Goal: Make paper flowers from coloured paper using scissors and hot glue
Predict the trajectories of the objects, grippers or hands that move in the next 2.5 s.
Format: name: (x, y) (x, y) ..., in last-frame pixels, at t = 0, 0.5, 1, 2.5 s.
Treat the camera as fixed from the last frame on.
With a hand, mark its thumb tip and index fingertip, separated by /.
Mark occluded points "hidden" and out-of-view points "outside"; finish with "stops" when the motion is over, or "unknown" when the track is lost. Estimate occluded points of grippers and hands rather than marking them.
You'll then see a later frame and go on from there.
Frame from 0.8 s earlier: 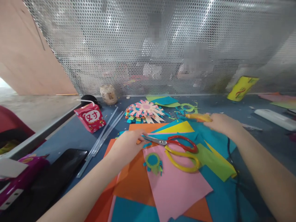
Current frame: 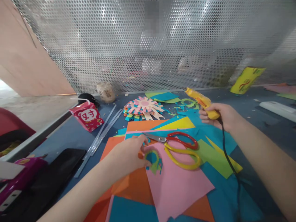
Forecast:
yellow hot glue gun: (203, 101) (200, 102) (196, 98) (175, 117)
green and blue paper flower: (153, 160) (154, 168) (146, 140) (154, 137)
left hand: (147, 163)/(147, 147) (149, 161)/(147, 161) (147, 139)/(147, 131) (148, 134)/(130, 136)
right hand: (201, 104)/(195, 107) (199, 104)/(194, 108) (195, 110)/(195, 109) (168, 138)/(173, 127)

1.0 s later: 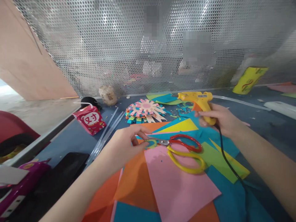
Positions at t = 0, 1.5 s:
yellow hot glue gun: (199, 100) (178, 120)
green and blue paper flower: (149, 143) (157, 140)
left hand: (150, 142)/(150, 134) (151, 137)/(133, 140)
right hand: (198, 112)/(199, 111) (172, 142)/(176, 130)

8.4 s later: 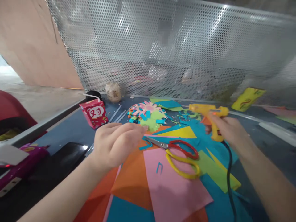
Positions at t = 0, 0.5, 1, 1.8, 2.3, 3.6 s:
yellow hot glue gun: (210, 113) (215, 125) (219, 135) stops
green and blue paper flower: (152, 118) (160, 132) (161, 136) (168, 142) (167, 147) (182, 171)
small folded blue paper strip: (160, 167) (160, 167) (160, 167) (160, 167) (157, 157) (163, 148)
left hand: (140, 131)/(135, 143) (148, 139)/(153, 144) (151, 142)/(151, 146) (167, 142)/(151, 135) (160, 168)/(159, 148) (158, 151)/(164, 147)

